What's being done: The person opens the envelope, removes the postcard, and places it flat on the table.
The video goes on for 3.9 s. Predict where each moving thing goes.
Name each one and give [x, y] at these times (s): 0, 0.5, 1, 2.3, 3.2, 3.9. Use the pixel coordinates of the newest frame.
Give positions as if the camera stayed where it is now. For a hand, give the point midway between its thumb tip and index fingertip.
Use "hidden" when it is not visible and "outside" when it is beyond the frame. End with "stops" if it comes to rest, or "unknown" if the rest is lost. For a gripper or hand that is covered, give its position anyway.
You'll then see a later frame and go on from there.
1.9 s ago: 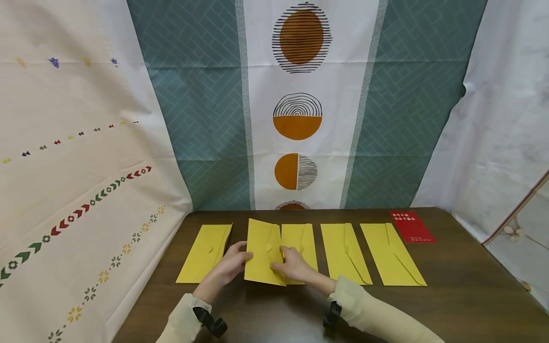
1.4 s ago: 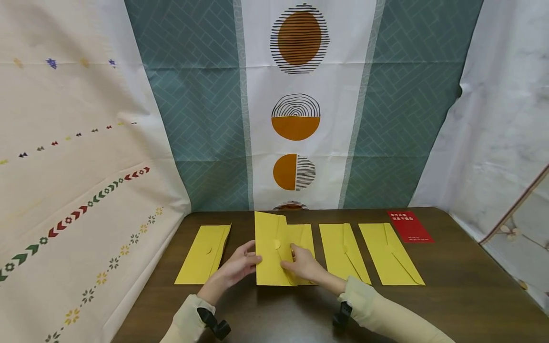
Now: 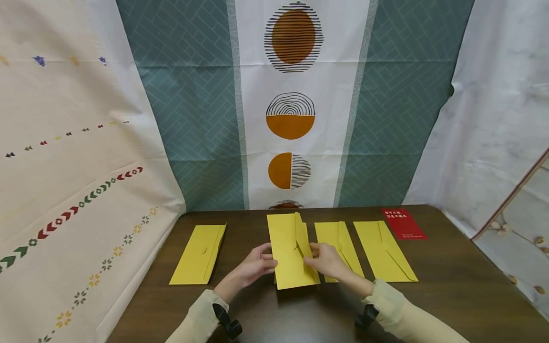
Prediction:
white postcard with red characters: hidden [306, 248] [306, 248] [310, 248] [314, 237] [313, 236]
right hand: [304, 253] [312, 247] [318, 241] [308, 254] [315, 241] [318, 240]

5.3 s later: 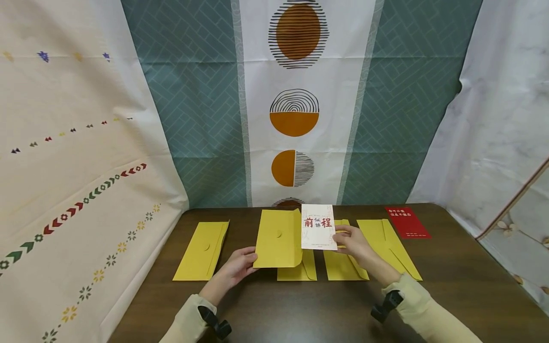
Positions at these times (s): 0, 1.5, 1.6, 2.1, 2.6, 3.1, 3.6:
yellow envelope: [278, 239] [261, 244] [260, 244] [258, 244] [256, 245] stops
white postcard with red characters: [318, 227] [345, 227] [345, 227] [359, 225] [373, 226] [379, 227] [389, 228]
left hand: [256, 252] [240, 258] [239, 258] [235, 259] [232, 259] stops
right hand: [330, 233] [358, 235] [359, 235] [371, 234] [387, 233] [397, 231] [407, 231]

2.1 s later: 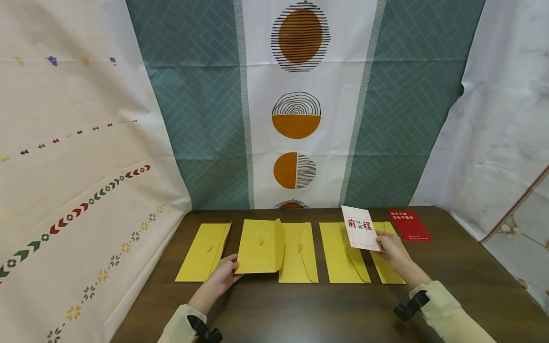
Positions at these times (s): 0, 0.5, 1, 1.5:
white postcard with red characters: [361, 228] [375, 228] [381, 229] [391, 230]
right hand: [373, 236] [389, 236] [400, 234] [409, 234]

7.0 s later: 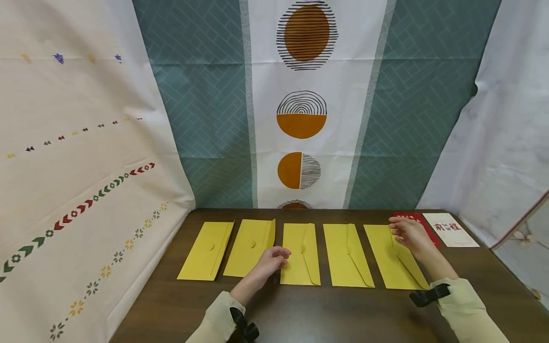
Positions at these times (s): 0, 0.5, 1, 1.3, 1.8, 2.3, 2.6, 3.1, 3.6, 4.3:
left hand: [285, 258] [285, 256] [283, 254] [283, 254] [282, 254] [283, 255] [285, 254] [284, 250] [281, 248] [295, 252]
right hand: [391, 220] [371, 229] [349, 236] [337, 238] [320, 245] [313, 252] [314, 248] stops

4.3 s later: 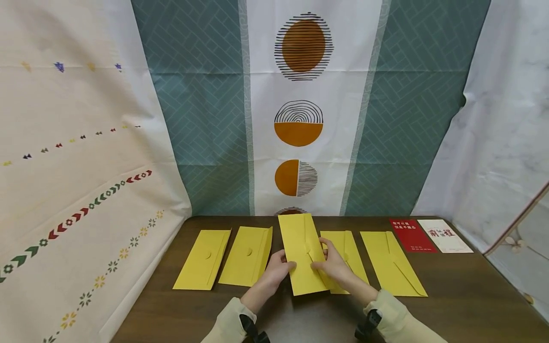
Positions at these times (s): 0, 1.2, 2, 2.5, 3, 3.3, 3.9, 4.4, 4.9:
right hand: [314, 252] [320, 255] [326, 247] [326, 252] [326, 254] [326, 255] [321, 258] [317, 257] [316, 260]

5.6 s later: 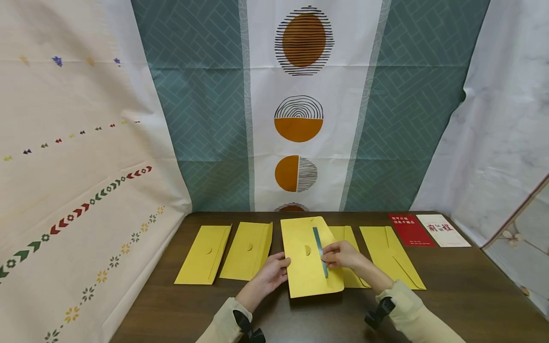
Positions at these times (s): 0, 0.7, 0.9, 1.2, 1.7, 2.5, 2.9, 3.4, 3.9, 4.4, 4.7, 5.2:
yellow envelope: [309, 256] [306, 258] [306, 257] [306, 254] [308, 250] [307, 246] [305, 245] [303, 246] [301, 249] stops
teal postcard: [320, 252] [321, 253] [321, 252] [322, 250] [324, 247] [325, 243] [325, 241] [326, 242] [330, 238] [334, 236] [335, 236] [338, 237]
left hand: [291, 257] [289, 257] [288, 257] [288, 257] [290, 263] [292, 266] [290, 265] [287, 265] [286, 266] [286, 267] stops
right hand: [319, 258] [321, 259] [322, 258] [322, 255] [325, 251] [327, 247] [332, 245] [335, 244] [343, 241] [347, 240] [349, 240] [352, 243]

